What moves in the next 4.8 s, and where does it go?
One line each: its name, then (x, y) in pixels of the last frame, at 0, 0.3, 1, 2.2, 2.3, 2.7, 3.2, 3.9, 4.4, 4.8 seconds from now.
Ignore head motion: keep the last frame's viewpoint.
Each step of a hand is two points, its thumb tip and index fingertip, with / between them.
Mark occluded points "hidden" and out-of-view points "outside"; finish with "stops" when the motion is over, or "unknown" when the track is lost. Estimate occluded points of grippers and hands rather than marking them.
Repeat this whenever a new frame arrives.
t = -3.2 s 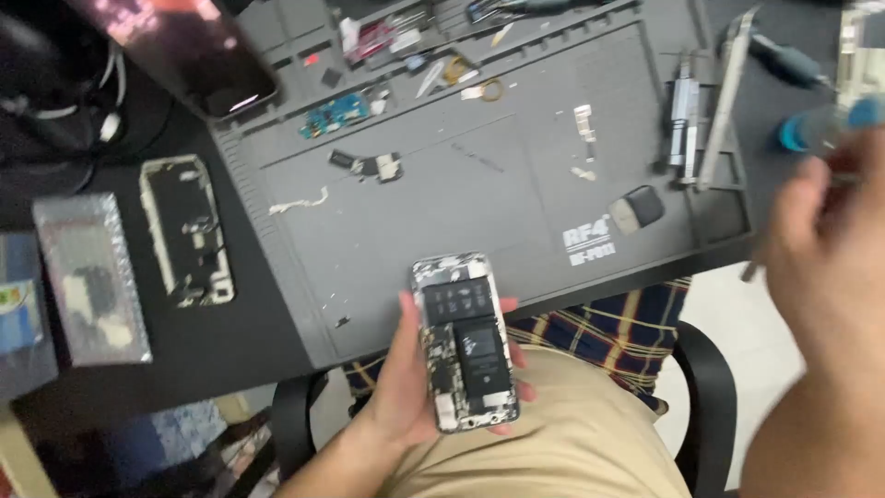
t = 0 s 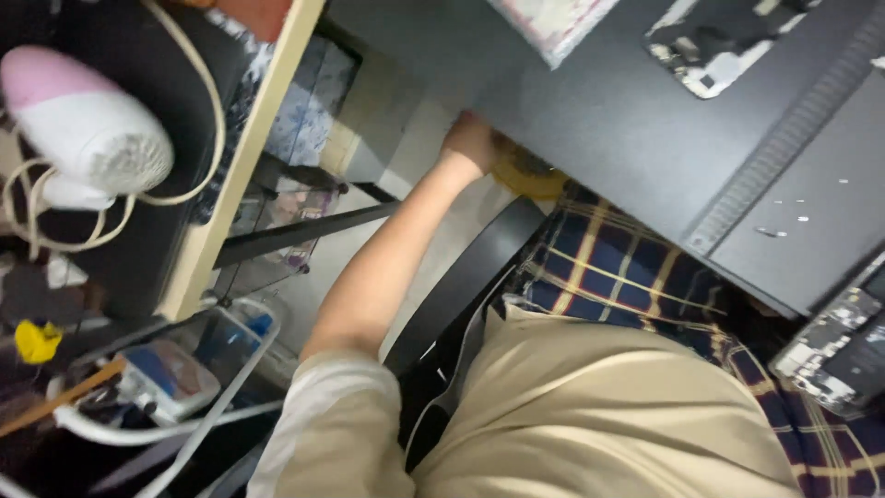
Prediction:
opened white smartphone body: (846, 346) (846, 346) (803, 313) outside (883, 244) outside (878, 369) (883, 382) outside outside
black L-shaped phone battery: (860, 349) (860, 349) (828, 316) outside outside outside outside outside outside outside
left hand: (508, 136)/(504, 135) (527, 180)/(511, 188) outside/(882, 379) outside outside outside outside outside outside outside

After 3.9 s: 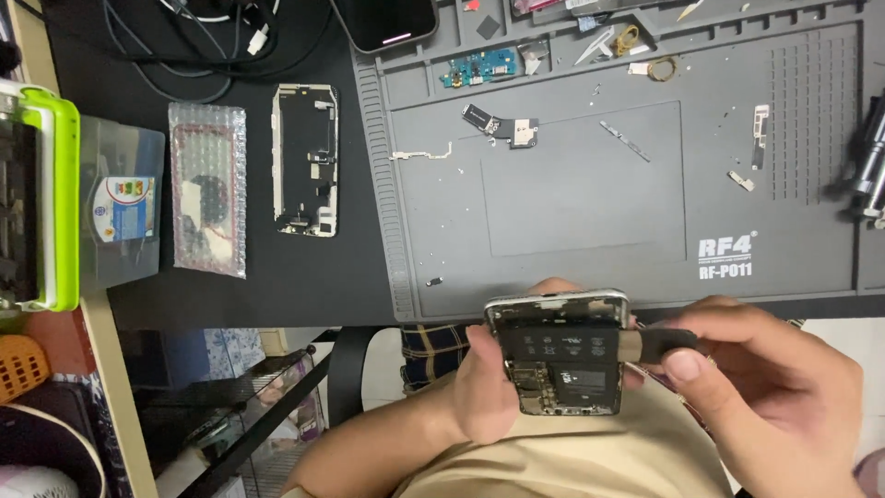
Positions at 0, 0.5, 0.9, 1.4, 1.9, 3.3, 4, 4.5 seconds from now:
opened white smartphone body: (559, 353) (592, 408) (599, 472) (590, 393) (587, 369) (585, 370) (583, 360) (585, 348)
black L-shaped phone battery: (571, 354) (597, 420) (612, 491) (598, 392) (595, 365) (593, 363) (592, 355) (597, 346)
black pry tool with flat metal blade: (655, 344) (670, 423) outside (702, 430) (675, 378) (661, 391) (649, 383) (662, 368)
left hand: (473, 329)/(604, 305) (522, 395)/(594, 381) (530, 443)/(605, 463) (529, 370)/(586, 365) (538, 347)/(578, 317) (531, 338)/(542, 304) (531, 344)/(537, 302) (530, 368)/(513, 313)
right hand: (669, 356)/(663, 341) (677, 436)/(638, 394) outside/(626, 480) (690, 425)/(678, 435) (672, 366)/(691, 397) (661, 385)/(700, 435) (649, 375)/(683, 422) (665, 357)/(670, 410)

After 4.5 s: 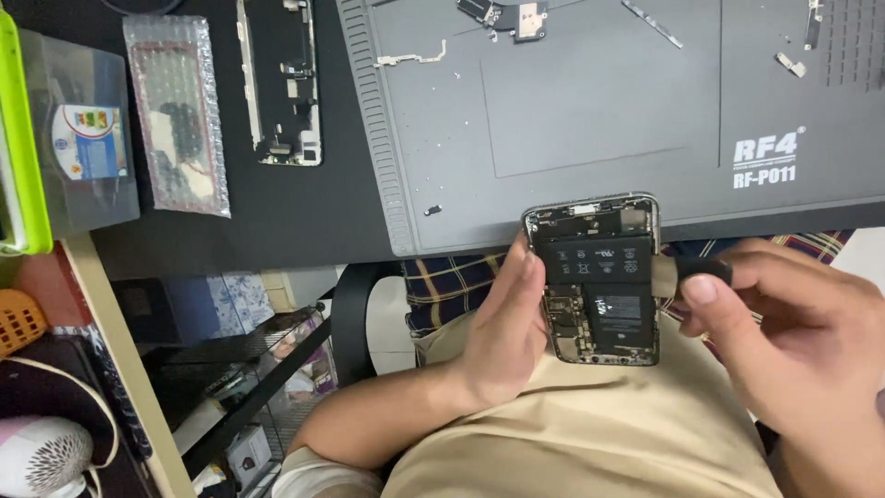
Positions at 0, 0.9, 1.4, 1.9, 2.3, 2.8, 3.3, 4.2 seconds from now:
opened white smartphone body: (596, 279) (636, 252) (584, 244) (568, 247) (572, 243) (579, 229) (602, 257) (631, 228)
black pry tool with flat metal blade: (689, 275) (749, 271) (689, 254) (670, 250) (678, 249) (729, 240) (713, 268) (722, 100)
left hand: (537, 300)/(518, 244) (694, 297)/(587, 192) (636, 296)/(545, 222) (619, 290)/(532, 219) (624, 282)/(540, 210) (644, 267)/(548, 210) (633, 300)/(570, 240) (666, 265)/(583, 206)
right hand: (691, 268)/(693, 326) (730, 280)/(695, 249) (671, 271)/(648, 244) (658, 266)/(634, 242) (675, 267)/(649, 246) (719, 267)/(674, 239) (735, 291)/(701, 256) (707, 242)/(677, 256)

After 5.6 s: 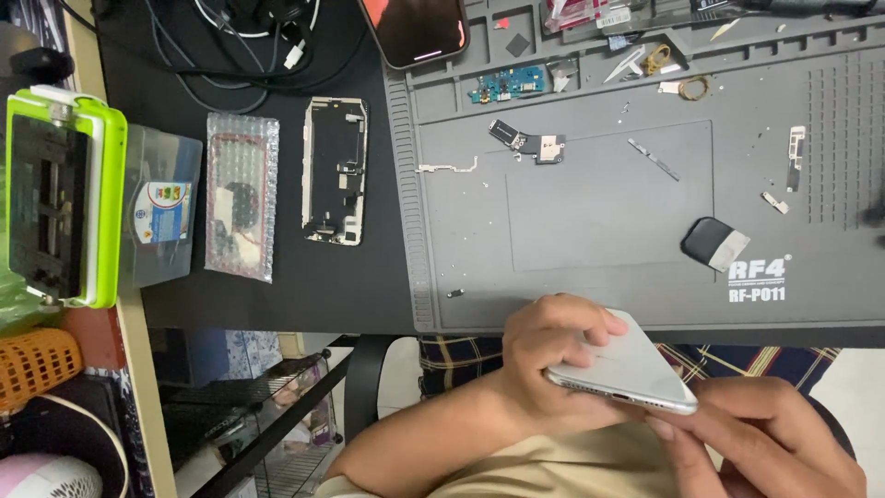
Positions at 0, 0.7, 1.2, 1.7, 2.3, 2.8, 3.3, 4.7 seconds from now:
opened white smartphone body: (625, 365) (617, 361) (576, 321) (569, 280) (619, 291) (584, 396) (580, 451) (605, 484)
black L-shaped phone battery: hidden hidden (582, 336) (588, 303) (633, 303) (609, 399) (622, 465) outside
left hand: (663, 411)/(578, 356) (655, 413)/(572, 358) (655, 334)/(547, 297) (590, 269)/(539, 241) (591, 325)/(581, 249) (531, 352)/(628, 337) (532, 443)/(636, 401) outside/(672, 466)
right hand: (668, 400)/(659, 387) (651, 404)/(648, 397) (698, 395)/(670, 356) (666, 370)/(661, 365) (679, 329)/(694, 298) (636, 402)/(643, 385) (638, 466)/(655, 453) outside

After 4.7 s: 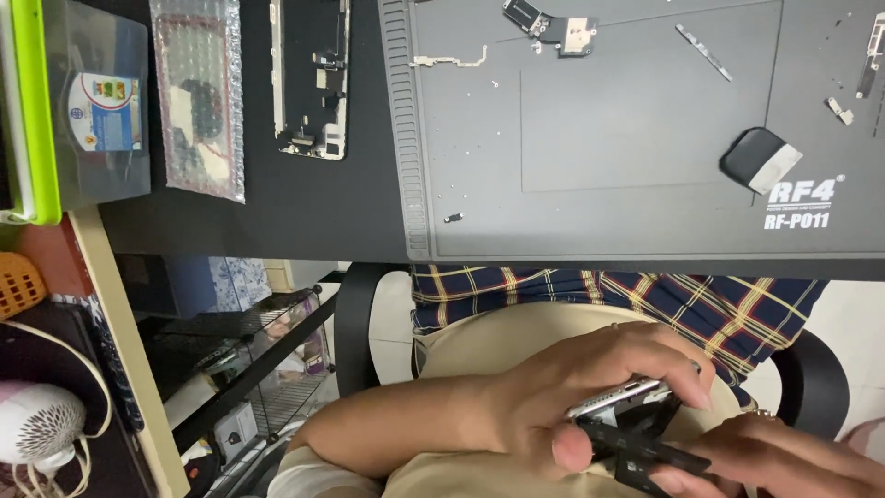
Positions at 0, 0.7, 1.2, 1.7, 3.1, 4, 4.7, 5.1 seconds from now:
opened white smartphone body: (619, 412) (628, 430) (630, 384) (623, 374) hidden (660, 412) (642, 356) (654, 380)
black L-shaped phone battery: (642, 454) (664, 474) (681, 432) (681, 411) hidden (687, 437) (687, 383) (689, 417)
left hand: (561, 443)/(694, 394) (577, 444)/(715, 405) (588, 379)/(710, 356) (586, 346)/(705, 334) (601, 439)/(734, 396) (605, 369)/(736, 339) (635, 312)/(736, 300) (644, 365)/(752, 339)
right hand: (659, 471)/(668, 459) outside/(683, 473) (695, 441)/(713, 454) (701, 411)/(708, 420) unknown

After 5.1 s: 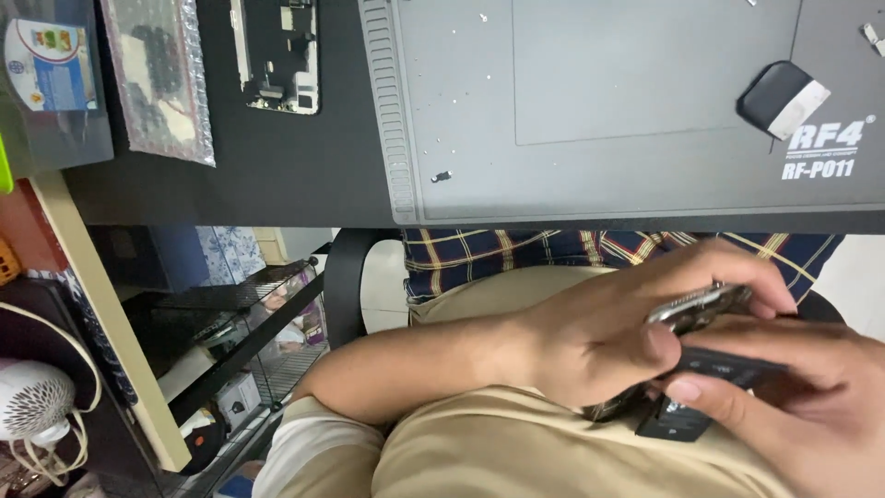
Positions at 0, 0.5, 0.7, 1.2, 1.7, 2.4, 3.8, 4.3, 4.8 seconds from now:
opened white smartphone body: (666, 346) (695, 378) (695, 377) (678, 379) (692, 365) (720, 364) (171, 132) (117, 111) (53, 40)
black L-shaped phone battery: (698, 383) (713, 426) (714, 427) (777, 448) (851, 473) outside hidden (733, 271) (759, 260)
left hand: (660, 330)/(777, 299) (640, 370)/(772, 347) (649, 376)/(780, 352) (646, 360)/(792, 345) (673, 368)/(784, 285) (742, 360)/(747, 380) (99, 107)/(150, 94) (36, 72)/(76, 108) (106, 113)/(79, 68)
right hand: (671, 383)/(662, 340) (680, 428)/(682, 400) (680, 428)/(683, 405) outside (872, 453)/(834, 450) outside unknown

